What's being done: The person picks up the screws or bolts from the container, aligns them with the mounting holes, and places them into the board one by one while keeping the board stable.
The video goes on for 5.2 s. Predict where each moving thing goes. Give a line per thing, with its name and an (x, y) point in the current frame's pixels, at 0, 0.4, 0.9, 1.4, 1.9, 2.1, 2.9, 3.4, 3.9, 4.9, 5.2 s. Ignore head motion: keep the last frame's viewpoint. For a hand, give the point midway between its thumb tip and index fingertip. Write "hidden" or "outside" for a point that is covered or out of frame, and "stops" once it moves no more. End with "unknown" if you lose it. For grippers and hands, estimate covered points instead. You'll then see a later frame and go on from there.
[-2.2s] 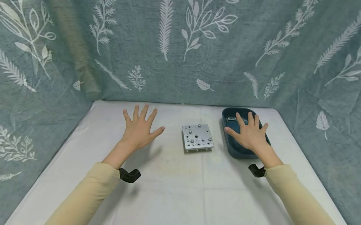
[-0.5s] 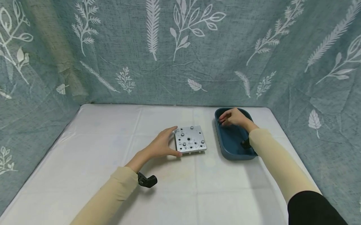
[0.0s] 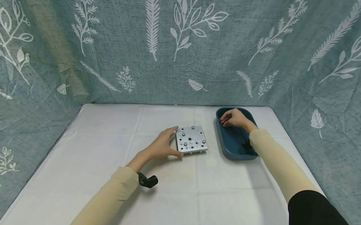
small silver screw: hidden hidden hidden hidden hidden hidden (225, 138) (227, 125) (217, 118) (183, 147) (182, 147)
right hand: (214, 123) (212, 125) (213, 128) (215, 133) (215, 136) (215, 137) (217, 137) (220, 125) (211, 116) (177, 144) (176, 144)

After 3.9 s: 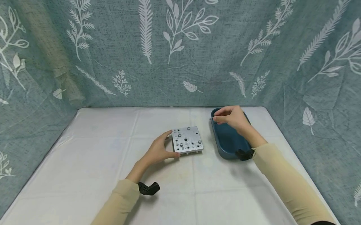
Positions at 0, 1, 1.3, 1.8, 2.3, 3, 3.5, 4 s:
small silver screw: (212, 118) (179, 148) stops
right hand: (205, 117) (173, 145) (172, 145) (169, 148) (170, 149) (191, 124) (213, 115) (212, 120)

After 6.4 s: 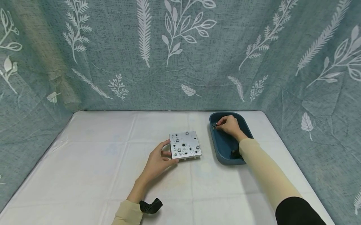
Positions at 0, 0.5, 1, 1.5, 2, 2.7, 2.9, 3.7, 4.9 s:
small silver screw: (215, 128) (216, 129) (217, 129) (217, 123) (192, 133) (176, 143) (175, 143) hidden hidden
right hand: (209, 126) (210, 127) (211, 127) (211, 120) (187, 129) (170, 139) (169, 139) (168, 142) (167, 142)

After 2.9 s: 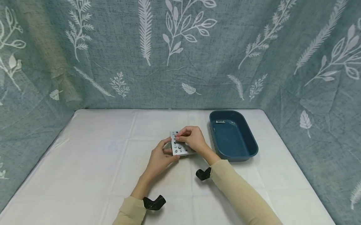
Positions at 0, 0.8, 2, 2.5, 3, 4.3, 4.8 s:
right hand: (169, 136) (168, 140) (167, 140) (192, 116) (217, 115) (208, 129) (209, 127)

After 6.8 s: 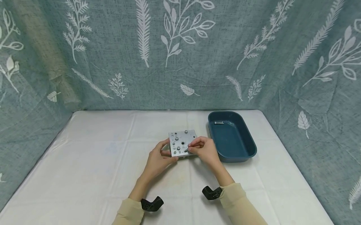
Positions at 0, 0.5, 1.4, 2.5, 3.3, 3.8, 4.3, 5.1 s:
right hand: (182, 147) (180, 148) (178, 150) (207, 112) (210, 120) (208, 122) (206, 126) (210, 114)

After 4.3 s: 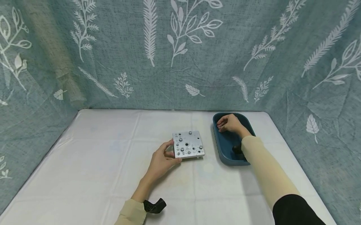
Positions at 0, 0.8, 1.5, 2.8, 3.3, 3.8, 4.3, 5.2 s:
large silver bolt: (220, 128) (223, 122) (201, 125) (187, 140) (187, 140) stops
right hand: (210, 128) (215, 116) (194, 118) (180, 133) (179, 136) (179, 138) (183, 132) (221, 118)

